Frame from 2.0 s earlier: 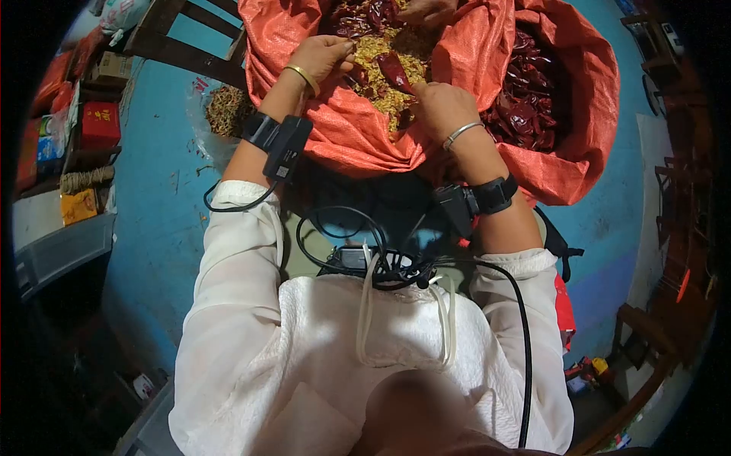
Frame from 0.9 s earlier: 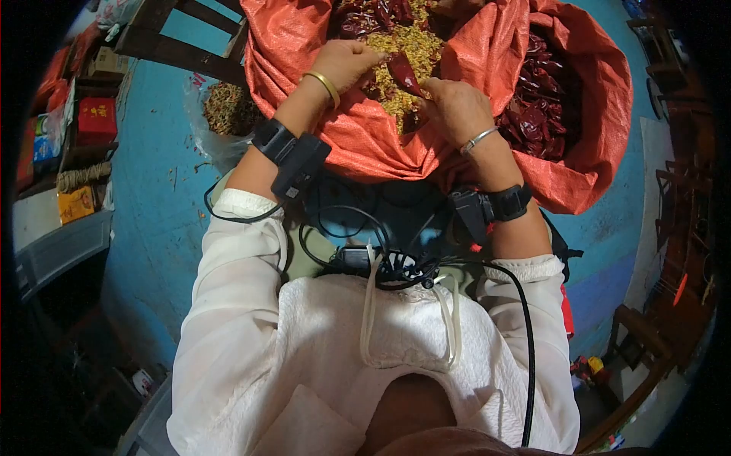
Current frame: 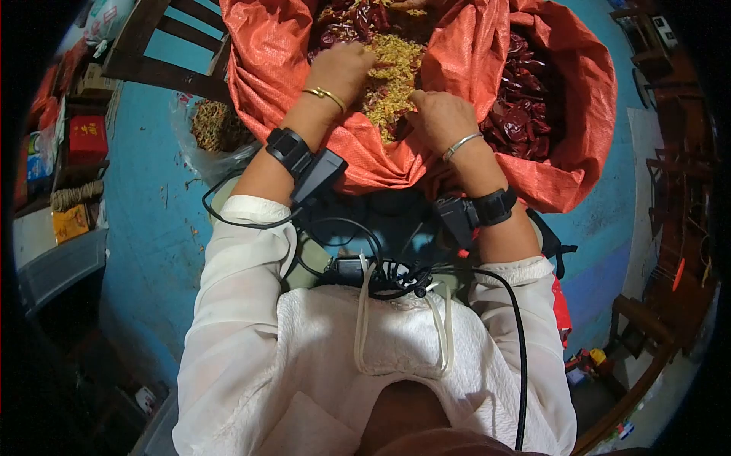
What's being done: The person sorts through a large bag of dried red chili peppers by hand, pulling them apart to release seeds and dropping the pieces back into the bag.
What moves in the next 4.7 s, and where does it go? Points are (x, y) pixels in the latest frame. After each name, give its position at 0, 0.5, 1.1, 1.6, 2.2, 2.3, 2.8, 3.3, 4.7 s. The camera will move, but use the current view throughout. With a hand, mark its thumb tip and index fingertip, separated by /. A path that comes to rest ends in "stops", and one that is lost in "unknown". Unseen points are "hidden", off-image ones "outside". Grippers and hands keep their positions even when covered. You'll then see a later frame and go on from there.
dried red chili pepper: (378, 70) (361, 49) (375, 60) (354, 51) (372, 58) stops
dried red chili pepper: hidden hidden hidden hidden (353, 101) (359, 93) (362, 83) stops
left hand: (361, 69)/(372, 63) (350, 70)/(355, 52) (355, 78)/(361, 56) (343, 92)/(335, 72) (347, 101)/(334, 90) (350, 100)/(340, 88) (334, 106)/(328, 100) (358, 71)/(358, 65) (357, 63)/(356, 62)
right hand: (413, 114)/(420, 104) (405, 98)/(403, 93) (398, 80)/(392, 64) (388, 95)/(377, 77) (391, 110)/(389, 107) (395, 96)/(394, 89) (397, 110)/(397, 108) (398, 83)/(397, 79) (388, 75)/(395, 73)

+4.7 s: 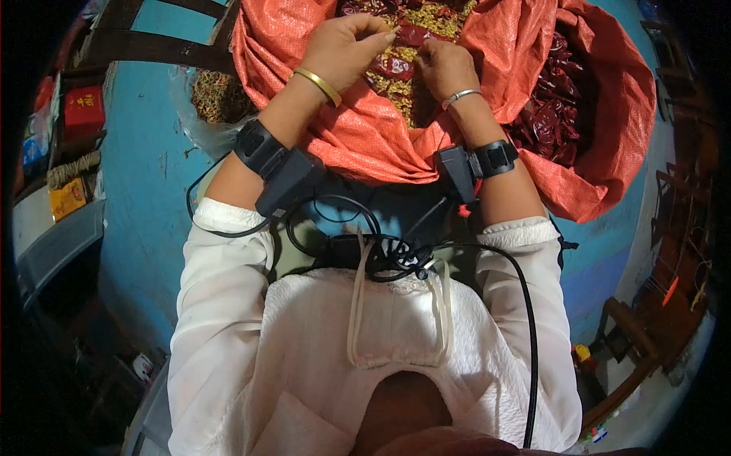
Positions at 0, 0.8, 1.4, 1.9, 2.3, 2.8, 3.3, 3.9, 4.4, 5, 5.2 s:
dried red chili pepper: (394, 66) (394, 66) (394, 66) (394, 66) (394, 66) (394, 66) (365, 72) (389, 64) (399, 64) (391, 59) (391, 59)
small chili stem: (394, 31) (390, 72) (387, 72) (193, 78) hidden hidden hidden hidden hidden hidden hidden
left hand: (389, 41)/(387, 39) (383, 75)/(387, 72) (383, 76)/(386, 76) (194, 80)/(194, 81) (273, 48)/(270, 40) (344, 108)/(333, 108) (297, 97)/(295, 95) (366, 90)/(362, 88) (379, 82)/(373, 77) (364, 70)/(363, 65) (363, 78)/(363, 69)
right hand: (419, 55)/(426, 54) (401, 70)/(393, 69) (394, 74)/(389, 71) (429, 50)/(423, 49) (394, 77)/(390, 74) (371, 123)/(365, 119) (386, 79)/(383, 70) (409, 71)/(407, 61) (421, 82)/(419, 77) (390, 87)/(395, 81) (393, 83)/(400, 77)

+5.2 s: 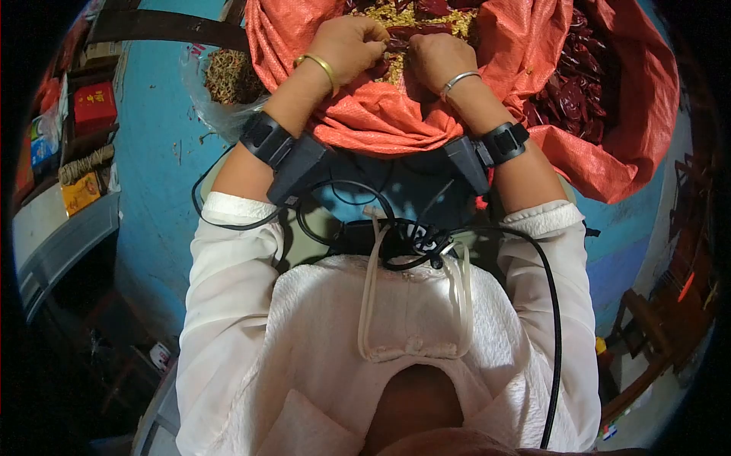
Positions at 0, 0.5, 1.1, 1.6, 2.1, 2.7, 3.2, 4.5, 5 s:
dried red chili pepper: (409, 31) (409, 31) (409, 31) (409, 31) (409, 31) (409, 31) (409, 31) (409, 31) (437, 22)
dried red chili pepper: hidden hidden hidden hidden hidden hidden hidden (380, 41) (390, 23)
small chili stem: hidden hidden hidden hidden (402, 40) (238, 29) hidden hidden hidden
left hand: (383, 47)/(382, 39) (383, 53)/(377, 49) (388, 39)/(377, 36) (380, 55)/(372, 50) (398, 41)/(397, 37) (232, 32)/(230, 27) (306, 30)/(303, 23) (230, 37)/(218, 45) (375, 49)/(373, 43)
right hand: (414, 54)/(420, 48) (431, 50)/(431, 47) (429, 52)/(431, 50) (408, 58)/(415, 58) (400, 45)/(397, 51) (399, 56)/(395, 46) (394, 52)/(393, 47) (373, 89)/(364, 84) (397, 58)/(392, 32)

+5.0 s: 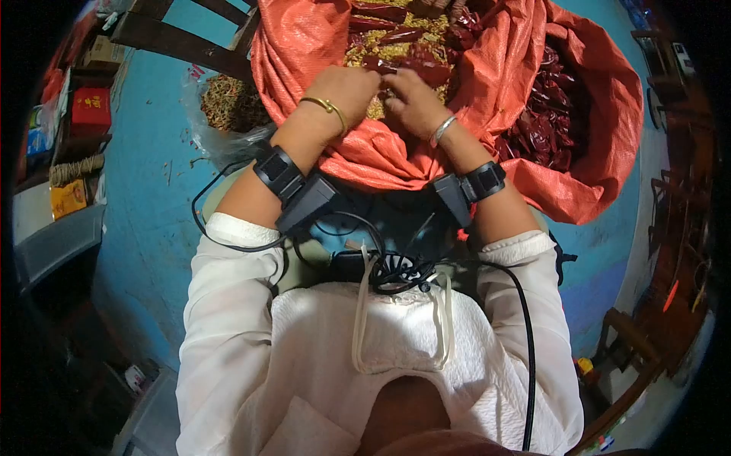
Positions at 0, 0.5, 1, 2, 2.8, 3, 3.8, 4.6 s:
dried red chili pepper: (382, 67) (384, 87) (384, 87) (384, 87) hidden hidden (411, 76) hidden
left hand: (368, 92)/(367, 86) (319, 94)/(318, 94) (340, 60)/(333, 57) (380, 67)/(373, 62) (384, 51)/(379, 44) (397, 65)/(391, 62) (383, 42)/(380, 46) (217, 66)/(207, 67)
right hand: (386, 100)/(383, 77) (408, 120)/(414, 117) (418, 117)/(423, 111) (410, 81)/(407, 69) (412, 89)/(413, 86) (423, 82)/(428, 82) (430, 81)/(435, 73) (435, 63)/(435, 71)

